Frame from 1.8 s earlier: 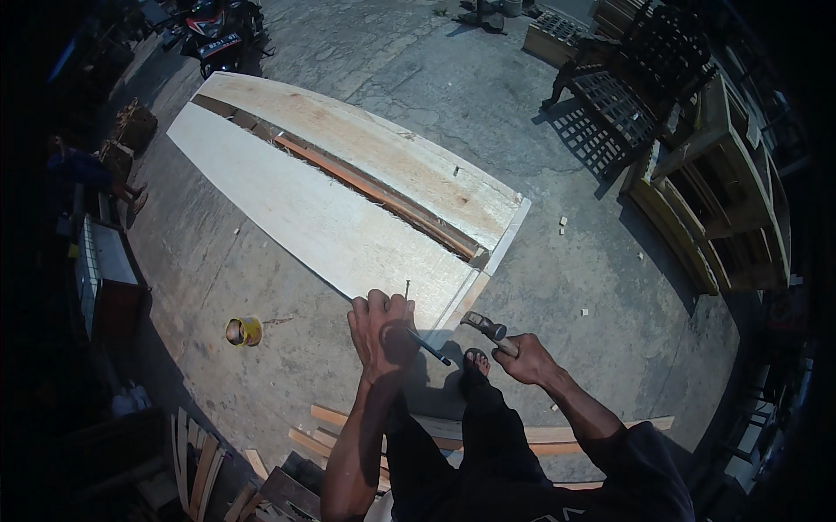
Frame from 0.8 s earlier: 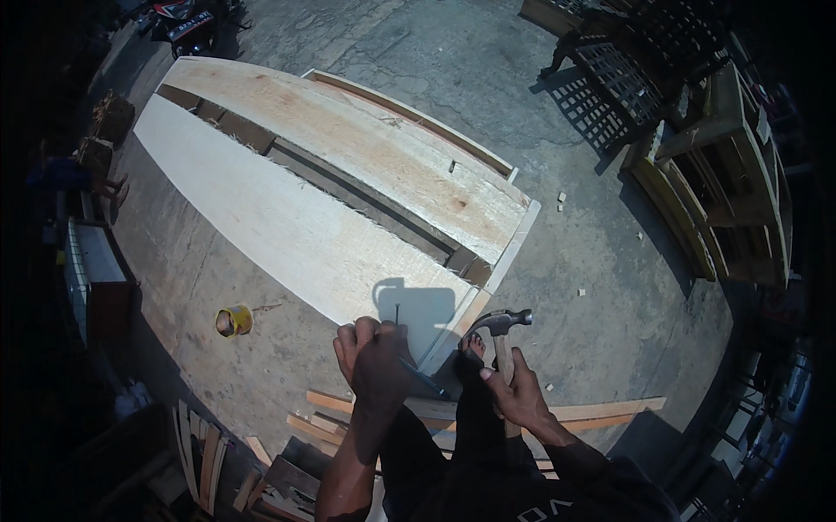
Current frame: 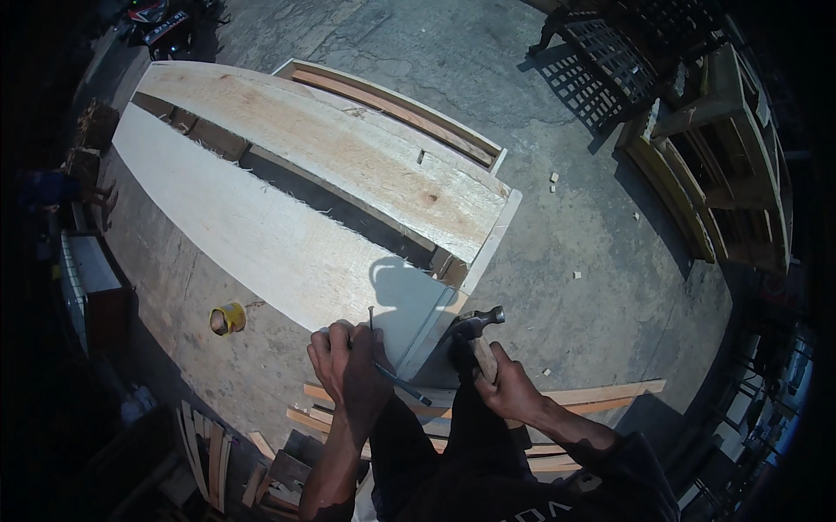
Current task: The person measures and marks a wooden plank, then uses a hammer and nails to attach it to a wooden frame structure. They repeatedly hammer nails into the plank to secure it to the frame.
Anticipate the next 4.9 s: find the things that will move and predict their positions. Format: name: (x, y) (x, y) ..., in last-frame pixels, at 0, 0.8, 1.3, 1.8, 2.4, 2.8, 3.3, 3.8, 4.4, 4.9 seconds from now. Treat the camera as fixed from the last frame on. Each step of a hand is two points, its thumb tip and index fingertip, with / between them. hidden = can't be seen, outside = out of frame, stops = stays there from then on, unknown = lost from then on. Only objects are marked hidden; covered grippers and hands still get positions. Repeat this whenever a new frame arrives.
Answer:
claw hammer with wooden handle: (485, 355) (472, 354) (485, 351) (496, 315) (509, 387) (510, 359) (491, 419) (421, 212) (442, 220) (464, 290)
dark pencil: (404, 385) (383, 384) (388, 386) (380, 383) (442, 464) (326, 417) (272, 385) (280, 285) (288, 282) (288, 281)
pink tape measure: hidden hidden hidden hidden hidden hidden (291, 408) (313, 318) stops
left hand: (376, 337)/(368, 336) (367, 335)/(357, 341) (368, 339)/(360, 343) (361, 337)/(354, 341) (454, 425)/(455, 423) (354, 375)/(360, 381) (274, 374)/(291, 384) (291, 260)/(315, 280) (301, 262)/(318, 285) (303, 263)/(319, 279)
right hand: (477, 374)/(485, 354) (465, 382)/(470, 358) (505, 369)/(490, 351) (525, 327)/(511, 314) (528, 418)/(522, 387) (483, 389)/(503, 354) (455, 453)/(481, 405) (440, 321)/(458, 244) (484, 317)/(498, 253) (500, 375)/(515, 325)

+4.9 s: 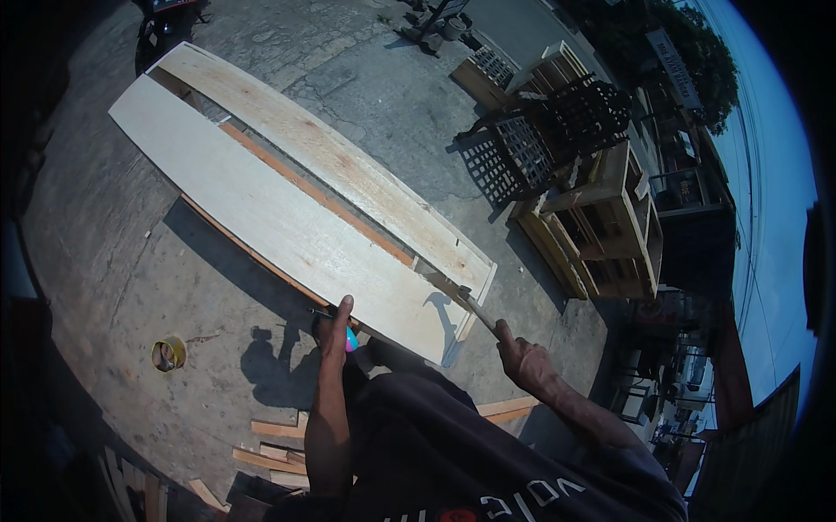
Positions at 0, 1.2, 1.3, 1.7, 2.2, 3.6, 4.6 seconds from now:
claw hammer with wooden handle: (478, 311) (468, 366) (465, 373) (571, 450) (450, 376) (299, 330) (427, 362)
dark pencil: (323, 313) (286, 297) (283, 295) (271, 287) (271, 293) (316, 166) (325, 176)
pink tape measure: (350, 341) (307, 332) (302, 329) (293, 326) (293, 329) hidden hidden
left hand: (348, 299)/(345, 312) (306, 280)/(313, 298) (302, 277)/(311, 294) (288, 269)/(304, 289) (292, 275)/(304, 287) (328, 171)/(305, 154) (328, 174)/(309, 158)
right hand: (503, 348)/(506, 324) (468, 378)/(456, 377) (472, 382)/(459, 380) (571, 443)/(565, 435) (454, 382)/(441, 386) (338, 357)/(346, 354) (403, 356)/(413, 370)

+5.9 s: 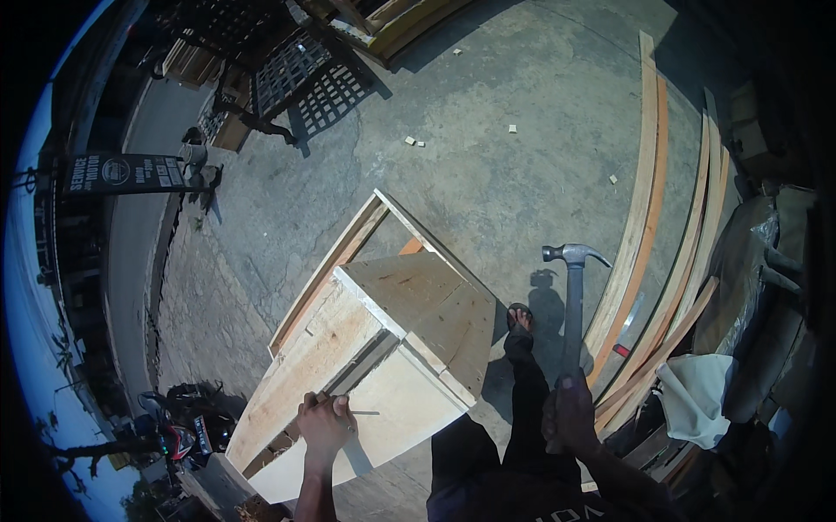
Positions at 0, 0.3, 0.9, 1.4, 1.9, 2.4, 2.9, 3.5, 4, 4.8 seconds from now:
claw hammer with wooden handle: (573, 320) (550, 319) (544, 334) (560, 389) (512, 401) (508, 395) (543, 408) (452, 463) (401, 485) (446, 472)
dark pencil: (353, 423) (357, 421) (363, 413) (364, 417) (355, 417) (354, 414) hidden hidden outside (621, 469)
left hand: (341, 395)/(339, 409) (347, 392)/(347, 404) (349, 391)/(348, 402) (348, 391)/(348, 404) (341, 388)/(342, 405) (338, 389)/(342, 404) (340, 371)/(338, 369) outside outside (625, 447)/(632, 441)
right hand: (555, 384)/(549, 392) (556, 377)/(553, 388) (552, 388)/(558, 392) (563, 430)/(576, 416) (507, 428)/(511, 411) (512, 420)/(517, 402) (533, 442)/(544, 439) (412, 476)/(406, 477) (413, 477)/(405, 475) (444, 471)/(436, 470)

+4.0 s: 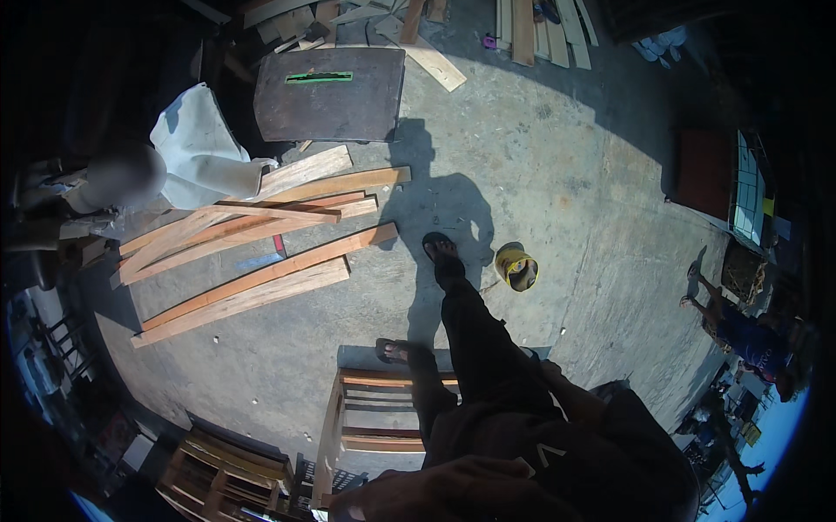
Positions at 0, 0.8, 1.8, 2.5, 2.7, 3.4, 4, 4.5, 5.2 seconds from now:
claw hammer with wooden handle: (543, 368) (526, 299) (496, 221) (515, 281) (506, 277) (449, 272) (398, 429) (351, 418) (347, 453)
dark pencil: (259, 515) (365, 95) (368, 97) (368, 97) (368, 97) (368, 97) hidden hidden hidden
yellow can: (516, 266) (517, 263) (492, 215) (448, 193) (430, 172) stops
left hand: outside (346, 114)/(333, 112) (445, 255)/(440, 254) (458, 216)/(455, 211) (442, 212)/(438, 196) (343, 492)/(340, 488) (328, 498)/(339, 489) (327, 496)/(338, 488) (329, 500)/(347, 491)
right hand: (524, 367)/(531, 365) (518, 315)/(522, 320) (499, 255)/(505, 248) (517, 305)/(516, 303) (513, 306)/(514, 306) (470, 295)/(471, 284) (419, 439)/(416, 419) (374, 433)/(369, 413) (360, 458)/(348, 455)

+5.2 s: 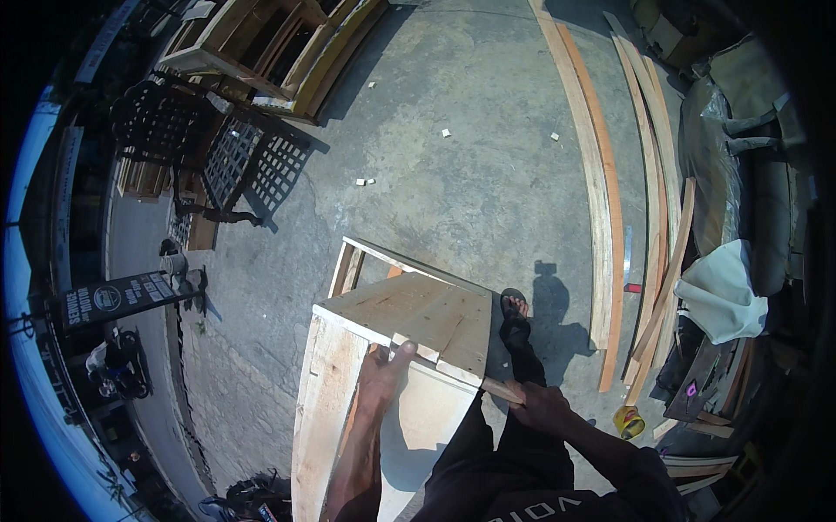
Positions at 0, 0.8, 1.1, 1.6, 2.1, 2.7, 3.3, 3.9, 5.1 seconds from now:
claw hammer with wooden handle: (506, 390) (506, 393) (502, 392) (495, 399) (490, 396) (479, 391) (507, 397) (494, 342) (503, 350)
left hand: (412, 343)/(403, 352) (414, 344)/(407, 353) (413, 344)/(406, 358) (395, 341)/(388, 350) (381, 340)/(372, 348) (370, 336)/(365, 346) (384, 340)/(367, 348) (350, 336)/(371, 354) (369, 370)/(381, 384)
right hand: (509, 417)/(504, 393) (515, 401)/(506, 377) (521, 398)/(509, 378) (517, 411)/(511, 390) (515, 414)/(509, 390) (488, 407)/(487, 381) (544, 429)/(542, 408) (543, 364)/(542, 367) (549, 381)/(561, 358)

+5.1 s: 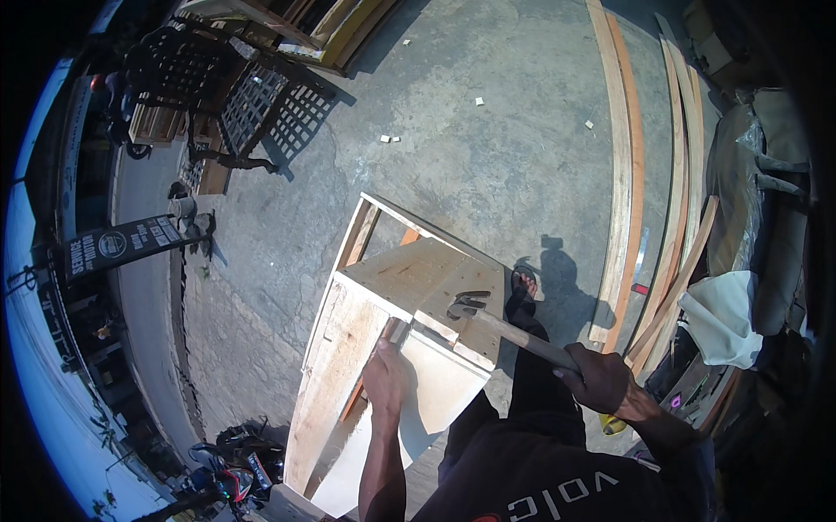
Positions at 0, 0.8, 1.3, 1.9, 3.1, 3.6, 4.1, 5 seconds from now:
claw hammer with wooden handle: (517, 337) (508, 364) (498, 354) (563, 384) (515, 357) (505, 347) (490, 373) (505, 354)
left hand: (382, 339)/(391, 351) (405, 327)/(420, 343) (403, 325)/(414, 338) (399, 318)/(408, 330) (378, 324)/(383, 337) (370, 329)/(375, 346) (368, 338)/(376, 360) (370, 350)/(377, 369)
right hand: (556, 375)/(570, 354) (560, 386)/(559, 365) (550, 393)/(555, 375) (569, 423)/(582, 408) (536, 381)/(534, 363) (519, 372)/(514, 352) stops

